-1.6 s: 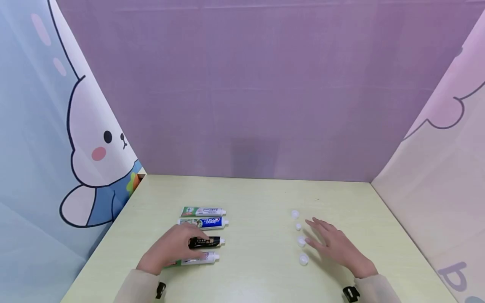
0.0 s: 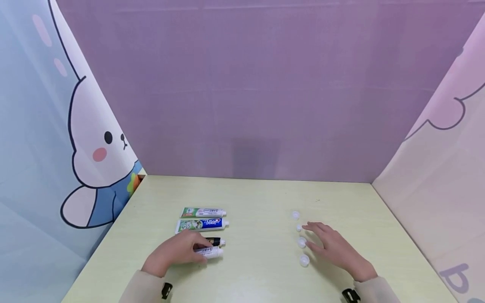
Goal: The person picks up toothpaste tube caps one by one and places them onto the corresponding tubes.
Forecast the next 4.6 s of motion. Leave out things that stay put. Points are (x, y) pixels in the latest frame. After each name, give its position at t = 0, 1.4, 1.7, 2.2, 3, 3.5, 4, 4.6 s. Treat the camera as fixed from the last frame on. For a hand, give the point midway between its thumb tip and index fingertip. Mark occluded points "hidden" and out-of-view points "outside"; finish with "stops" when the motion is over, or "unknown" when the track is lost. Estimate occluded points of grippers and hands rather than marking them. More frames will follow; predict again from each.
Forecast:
green and white toothpaste tube: (203, 252) (229, 239) (235, 237) (241, 238) (245, 237) stops
white toothpaste cap: (305, 260) (305, 260) (305, 260) (305, 260) (304, 260) (303, 258) (301, 246) (294, 244)
left hand: (209, 257) (235, 241) (242, 239) (248, 241) (253, 240) stops
right hand: (303, 235) (301, 250) (300, 255) (300, 262) (299, 264) (298, 260) (297, 248) (294, 246)

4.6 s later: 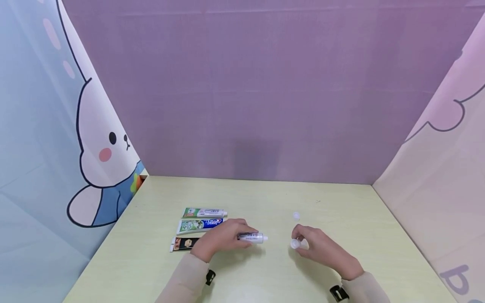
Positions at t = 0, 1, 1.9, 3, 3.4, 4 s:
white toothpaste cap: (295, 244) (285, 241) (275, 242) (271, 241) stops
right hand: (294, 247) (281, 243) (273, 244) (269, 243) (268, 241) (269, 237)

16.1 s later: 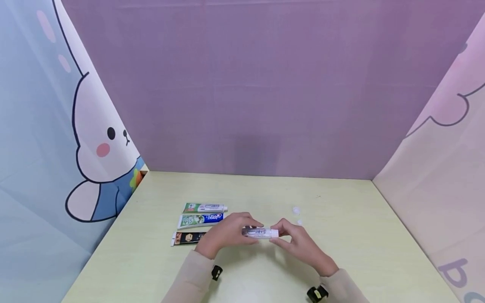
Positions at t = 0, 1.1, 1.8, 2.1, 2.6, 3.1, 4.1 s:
green and white toothpaste tube: (253, 232) (260, 238) (259, 250) (258, 253) stops
black toothpaste tube: (195, 238) (195, 238) (195, 238) (195, 238) (195, 238) (195, 238) (208, 237)
white toothpaste cap: (275, 233) (285, 239) (284, 250) (283, 253) stops
left hand: (259, 235) (240, 240) (240, 253) (240, 256) (241, 258) (241, 252) (211, 237)
right hand: (271, 238) (280, 243) (280, 254) (279, 258) (280, 258) (280, 254) (286, 245)

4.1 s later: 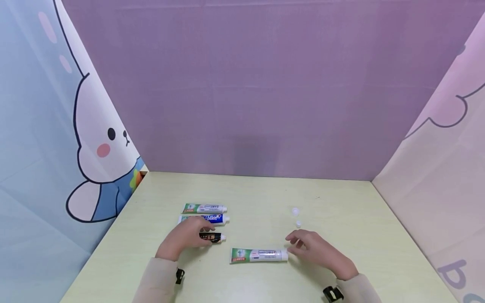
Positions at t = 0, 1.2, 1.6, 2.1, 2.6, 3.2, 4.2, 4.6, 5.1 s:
black toothpaste tube: (206, 237) (203, 232) (205, 227) (220, 228) (238, 229) (237, 234) stops
left hand: (210, 238) (209, 235) (211, 230) (226, 231) (244, 233) (248, 237) stops
right hand: (286, 245) (288, 244) (289, 243) (290, 242) (295, 238) (298, 240) (297, 242) (297, 239) (295, 238)

